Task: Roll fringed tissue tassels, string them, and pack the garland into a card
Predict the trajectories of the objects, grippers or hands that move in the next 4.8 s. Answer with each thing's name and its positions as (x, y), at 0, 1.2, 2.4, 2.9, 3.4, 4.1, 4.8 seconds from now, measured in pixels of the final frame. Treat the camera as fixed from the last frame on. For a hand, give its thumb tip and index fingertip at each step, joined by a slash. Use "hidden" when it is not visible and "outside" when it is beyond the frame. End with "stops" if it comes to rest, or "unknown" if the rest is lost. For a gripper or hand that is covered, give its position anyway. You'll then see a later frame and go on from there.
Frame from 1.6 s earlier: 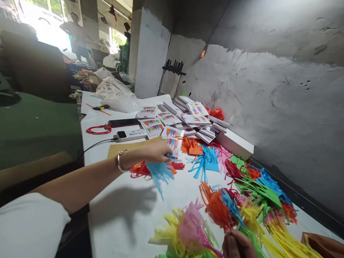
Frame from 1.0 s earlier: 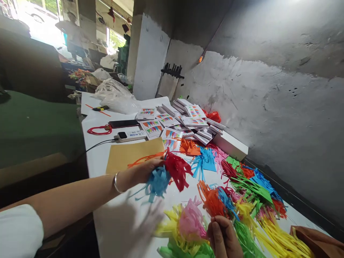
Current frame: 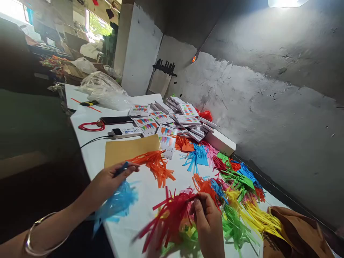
red tissue tassel: (172, 215) (169, 240) (169, 236) (169, 241) (168, 241) (169, 243) (159, 226)
blue tissue tassel: (116, 203) (142, 237) (155, 234) (151, 239) (151, 240) (148, 222) (144, 221)
left hand: (146, 175)/(144, 175) (157, 216)/(167, 216) (185, 212)/(182, 210) (183, 215)/(180, 214) (183, 214)/(180, 215) (181, 223)/(185, 229) (172, 201)/(181, 204)
right hand: (194, 199)/(190, 202) (195, 212)/(190, 216) (192, 220)/(184, 227) unknown

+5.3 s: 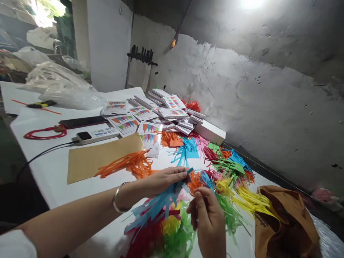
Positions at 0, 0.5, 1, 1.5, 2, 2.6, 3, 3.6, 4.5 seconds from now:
blue tissue tassel: (160, 203) (154, 192) (158, 190) (161, 190) (159, 193) (140, 203) (149, 204) stops
orange tissue tassel: (133, 163) (133, 163) (133, 163) (133, 163) (133, 163) (133, 163) (140, 171) (164, 199) (162, 192)
left hand: (191, 174)/(189, 184) (185, 178)/(182, 183) (186, 179)/(183, 189) (186, 180)/(183, 190) (187, 190)/(181, 199) (185, 204)/(185, 212) (154, 146)/(153, 144) (182, 188)/(175, 188) (171, 188)/(168, 189)
right hand: (199, 194)/(193, 196) (189, 188)/(184, 193) (188, 190)/(184, 196) (187, 191)/(183, 199) (186, 189)/(184, 190) (219, 186)/(216, 188) (209, 186)/(209, 188) (186, 192)/(181, 199) (182, 194)/(179, 204)

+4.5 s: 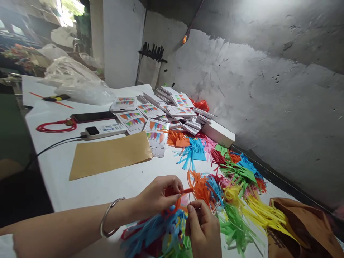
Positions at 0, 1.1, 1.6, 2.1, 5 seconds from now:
orange tissue tassel: (168, 201) (159, 211) (160, 212) (163, 211) hidden
left hand: (178, 196)/(174, 197) (183, 194)/(180, 196) (183, 194)/(181, 196) (183, 201)/(184, 202) unknown
right hand: (190, 205)/(185, 215) (187, 205)/(182, 207) unknown

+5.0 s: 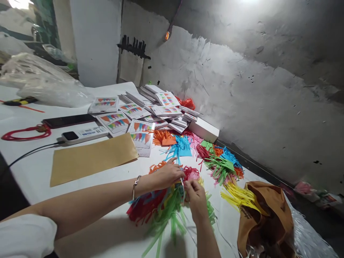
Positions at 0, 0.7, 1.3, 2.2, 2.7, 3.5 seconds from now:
orange tissue tassel: hidden (155, 168) (162, 161) stops
multicolored tassel garland: hidden (170, 199) (174, 190) stops
white string: (185, 201) (198, 227) (201, 243) outside outside (190, 254)
right hand: (187, 180)/(187, 190) (224, 191)/(223, 204) (220, 210)/(219, 225) outside outside (187, 255)/(187, 240)

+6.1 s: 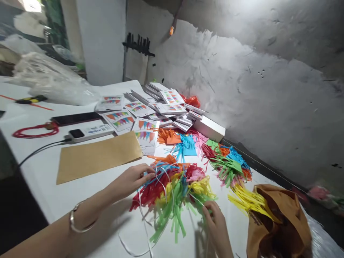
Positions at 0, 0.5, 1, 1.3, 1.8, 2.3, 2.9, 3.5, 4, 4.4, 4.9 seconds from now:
red tissue tassel: (150, 193) (151, 199) (165, 214) (182, 203) (173, 211) (158, 217) hidden hidden hidden hidden hidden
blue tissue tassel: (159, 174) (158, 184) (156, 198) (169, 196) (163, 208) (151, 212) hidden hidden hidden hidden hidden
orange tissue tassel: (164, 161) (162, 164) (181, 175) (177, 175) (167, 178) (157, 187) (177, 171) hidden hidden hidden hidden
multicolored tassel garland: (175, 192) (179, 198) (190, 213) (196, 204) (192, 224) (181, 224) (195, 183) (195, 195) (190, 252) outside (175, 197)
white string: (142, 222) (143, 226) (125, 224) (128, 229) (113, 245) (120, 228) (176, 223) (183, 253) outside outside outside
right hand: (204, 205)/(202, 212) (224, 220)/(221, 222) (259, 228)/(258, 230) (260, 224)/(258, 222) unknown

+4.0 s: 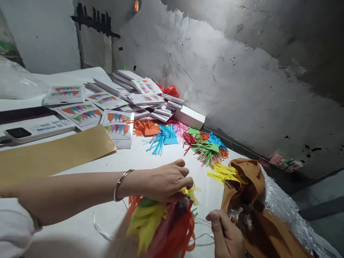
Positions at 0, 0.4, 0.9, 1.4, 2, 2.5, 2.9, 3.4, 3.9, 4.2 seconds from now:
multicolored tassel garland: (161, 219) (145, 227) (149, 180) (133, 169) (145, 217) (150, 209) (156, 201) (150, 211) (133, 217) (137, 216)
white string: (200, 226) (197, 227) (198, 230) (187, 205) (210, 222) (211, 221) (211, 220) (213, 224) (207, 227) (207, 227)
left hand: (189, 202)/(187, 194) (188, 195)/(183, 198) (172, 149)/(168, 154) (165, 148)/(160, 154) (166, 182)/(167, 181) (163, 179)/(162, 182) (161, 177)/(168, 181) (167, 195)/(169, 187) (171, 191)/(176, 191) (160, 211)/(175, 165)

